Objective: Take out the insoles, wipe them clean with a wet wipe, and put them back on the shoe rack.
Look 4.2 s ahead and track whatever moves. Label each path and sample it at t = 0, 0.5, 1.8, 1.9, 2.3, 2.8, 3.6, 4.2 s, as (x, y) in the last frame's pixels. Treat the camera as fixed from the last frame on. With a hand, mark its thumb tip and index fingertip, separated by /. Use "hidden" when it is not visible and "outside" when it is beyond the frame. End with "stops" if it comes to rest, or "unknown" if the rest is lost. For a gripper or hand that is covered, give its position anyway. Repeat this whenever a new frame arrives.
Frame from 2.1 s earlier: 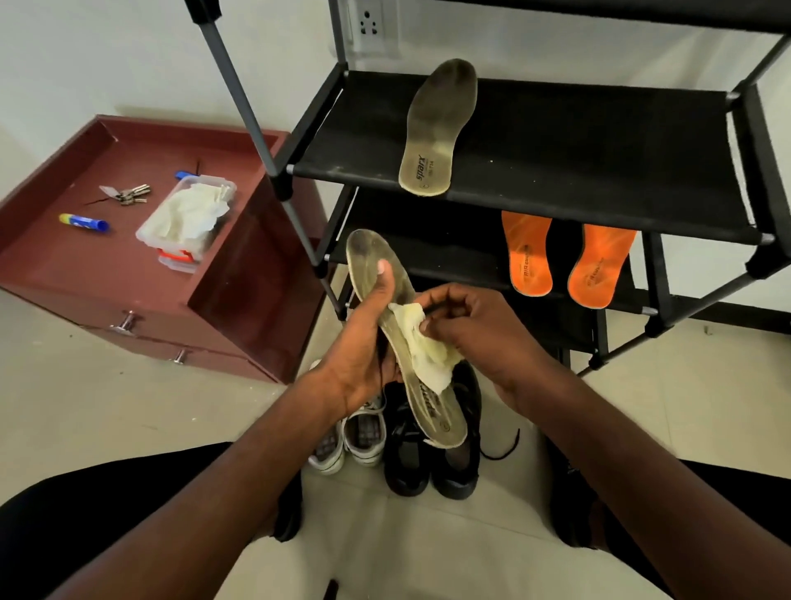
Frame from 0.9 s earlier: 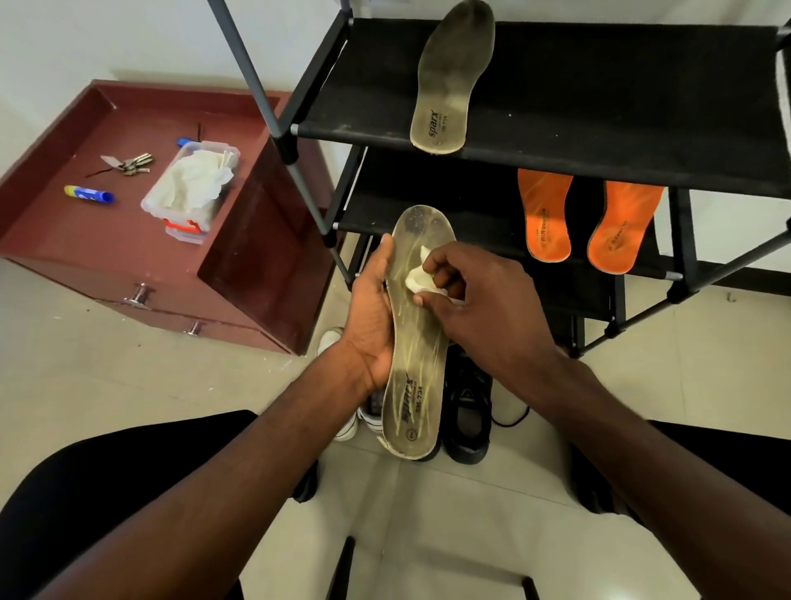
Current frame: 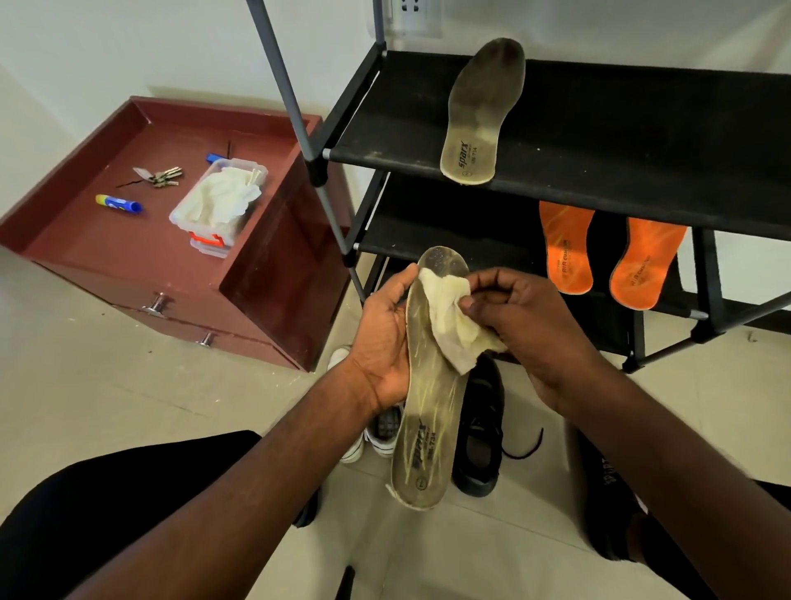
crumpled white wet wipe: (456, 320) (462, 331) (441, 310) (439, 313) (447, 330) (451, 317) (457, 326) (451, 340)
left hand: (426, 269)/(473, 291) (424, 271)/(470, 295) (433, 279)/(482, 302) (432, 280)/(483, 303) (432, 279)/(488, 301) (441, 284)/(497, 307) (442, 291)/(495, 310) (440, 293)/(492, 313)
right hand: (463, 302)/(458, 285) (454, 316)/(456, 285) (451, 320)/(435, 302) (455, 324)/(440, 301) (465, 330)/(452, 313) (460, 324)/(448, 308) (465, 337)/(459, 319) (459, 343)/(446, 324)

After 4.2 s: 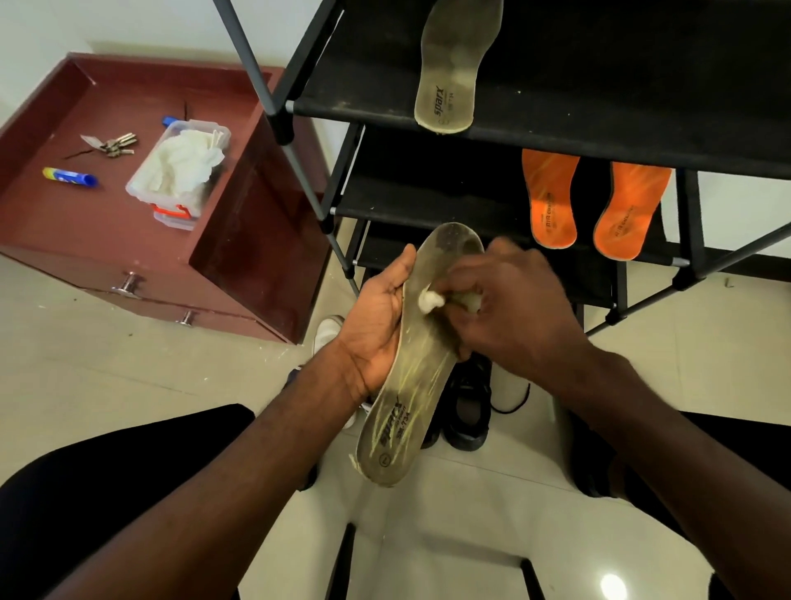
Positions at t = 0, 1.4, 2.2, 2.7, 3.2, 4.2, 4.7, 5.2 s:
olive-grey insole: (423, 354) (423, 348) (429, 352) (431, 357) (429, 360) (411, 356) (409, 340) (410, 342)
crumpled white wet wipe: (434, 301) (430, 294) (454, 262) (457, 254) (442, 254) (414, 320) (437, 302) (419, 307)
left hand: (420, 253)/(474, 270) (408, 251)/(462, 264) (425, 250)/(480, 266) (433, 253)/(486, 270) (440, 247)/(492, 272) (404, 241)/(463, 261) (391, 235)/(450, 253) (384, 236)/(444, 251)
right hand: (441, 303)/(428, 284) (435, 302)/(422, 292) (462, 275)/(454, 259) (464, 267)/(458, 249) (454, 259)/(445, 243) (421, 328)/(407, 315) (440, 304)/(431, 291) (423, 314)/(409, 302)

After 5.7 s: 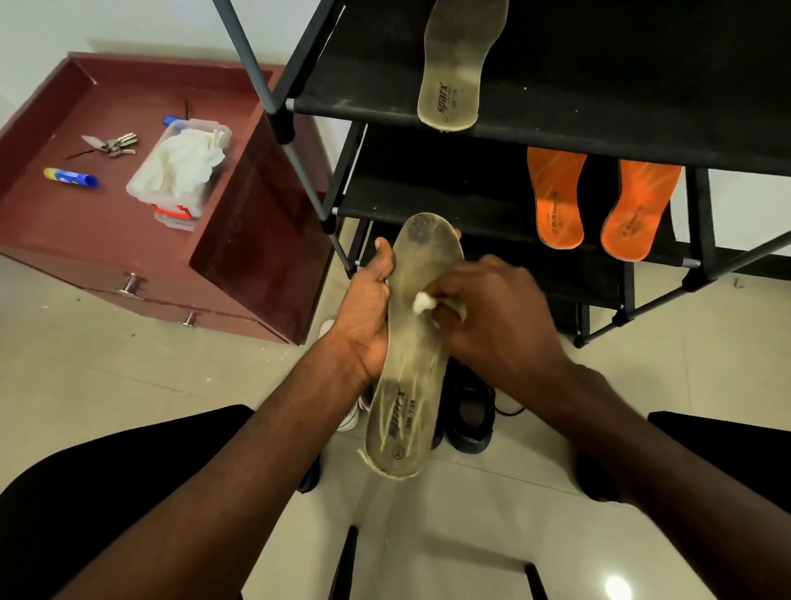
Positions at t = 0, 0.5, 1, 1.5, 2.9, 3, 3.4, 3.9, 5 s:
olive-grey insole: (415, 345) (413, 335) (422, 344) (423, 348) (415, 329) (401, 324) (409, 325) (416, 340) (428, 332)
crumpled white wet wipe: (426, 302) (398, 347) (411, 336) (472, 278) (442, 283) (422, 309) (432, 285) (410, 305) (481, 256)
left hand: (388, 237)/(447, 254) (382, 239)/(441, 252) (393, 244)/(450, 259) (394, 233)/(456, 256) (370, 231)/(434, 238) (356, 227)/(418, 227) (359, 232)/(421, 229) (388, 230)/(449, 251) (411, 225)/(469, 258)
right hand: (430, 314)/(419, 300) (406, 352)/(393, 342) (430, 326)/(413, 318) (482, 281)/(469, 276) (452, 292)/(442, 287) (427, 322)/(415, 313) (430, 306)/(420, 291) (420, 310)/(406, 297) (481, 249)/(484, 240)

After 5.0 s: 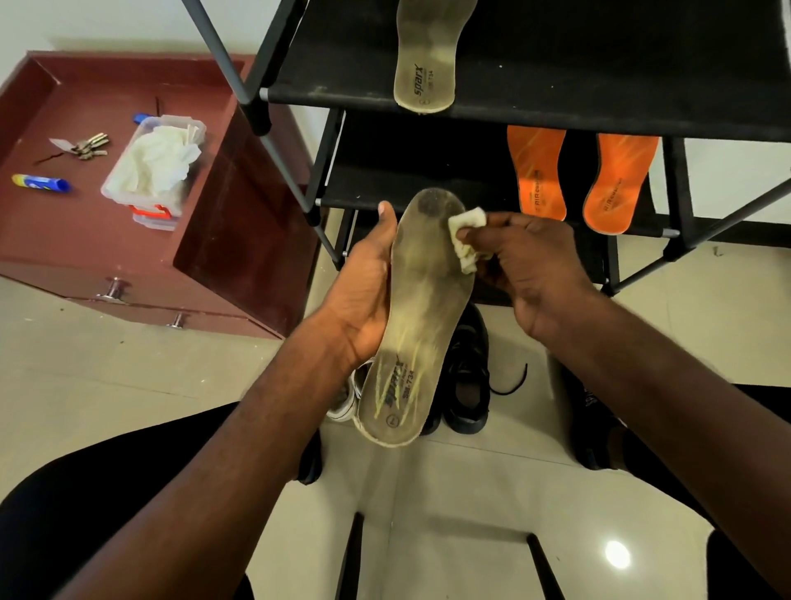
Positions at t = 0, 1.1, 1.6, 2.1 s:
olive-grey insole: (418, 317) (423, 271) (416, 265) (411, 263)
crumpled white wet wipe: (466, 238) (431, 257) (393, 299) (398, 295)
left hand: (395, 210)/(454, 241) (393, 223)/(451, 242) (389, 223)/(445, 246) (377, 225)/(435, 243)
right hand: (466, 231)/(468, 222) (441, 265)/(426, 244) (413, 295)/(399, 279) (412, 293)/(399, 278)

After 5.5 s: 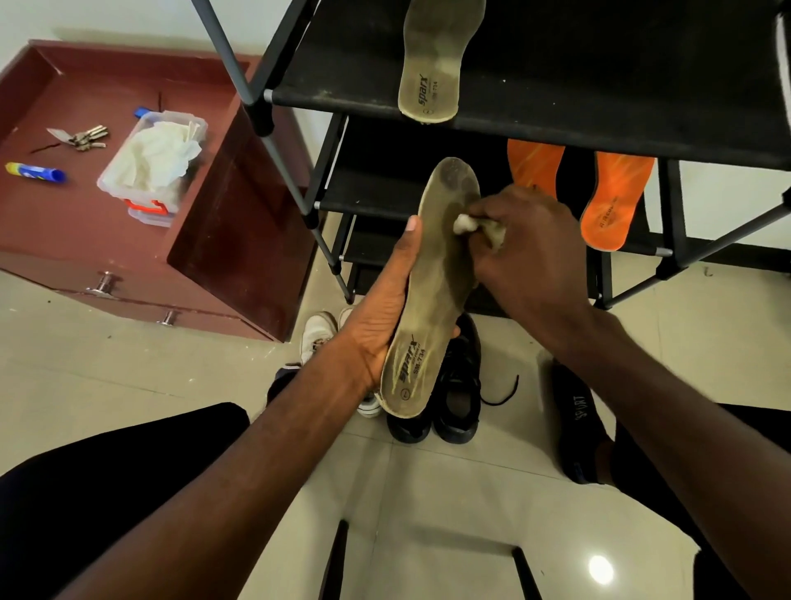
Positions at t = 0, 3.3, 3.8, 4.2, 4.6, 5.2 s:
olive-grey insole: (431, 287) hidden hidden hidden (409, 258) (408, 260)
crumpled white wet wipe: (468, 225) (382, 315) (371, 362) (436, 270) (447, 269) (438, 282)
right hand: (477, 232)/(471, 209) (381, 333)/(369, 321) (373, 366)/(364, 351) (441, 267)/(435, 252) (456, 271)/(438, 241) (447, 279)/(440, 245)

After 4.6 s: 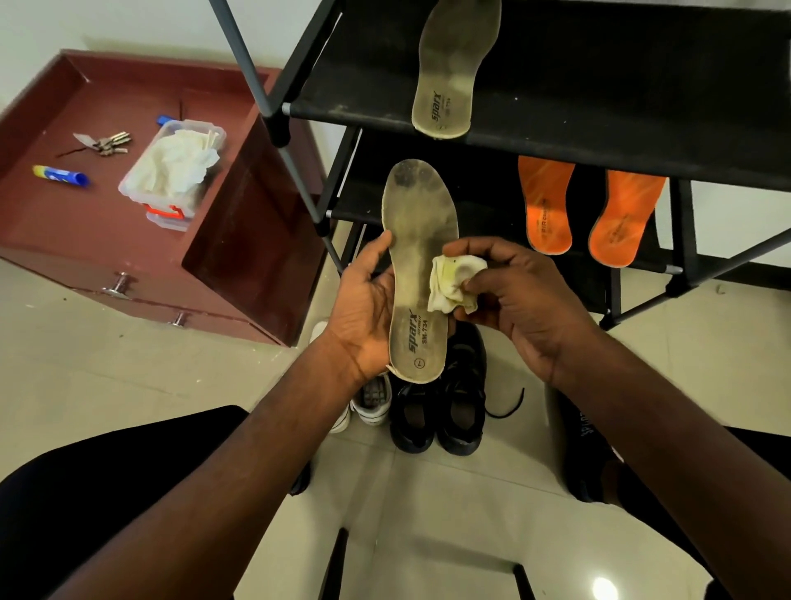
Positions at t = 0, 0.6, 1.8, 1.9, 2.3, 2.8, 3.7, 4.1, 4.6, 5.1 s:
olive-grey insole: (418, 270) (416, 272) (422, 274) (421, 272) (417, 268) (412, 272) (421, 263) (435, 268) stops
crumpled white wet wipe: (455, 282) (446, 294) (433, 283) (425, 289) (413, 302) (400, 351) (423, 306) (424, 297) (430, 284) (453, 272)
left hand: (400, 233)/(446, 258) (394, 230)/(448, 258) (407, 247)/(445, 269) (408, 248)/(445, 269) (403, 245)/(437, 261) (396, 250)/(437, 271) (411, 248)/(451, 264) (420, 253)/(458, 269) (424, 254)/(459, 270) (420, 246)/(457, 270)
right hand: (464, 284)/(447, 253) (455, 291)/(449, 258) (436, 287)/(438, 277) (430, 297)/(432, 280) (427, 315)/(414, 298) (410, 355)/(395, 341) (440, 301)/(433, 286) (443, 295)/(437, 279) (440, 293)/(433, 276) (455, 288)/(446, 275)

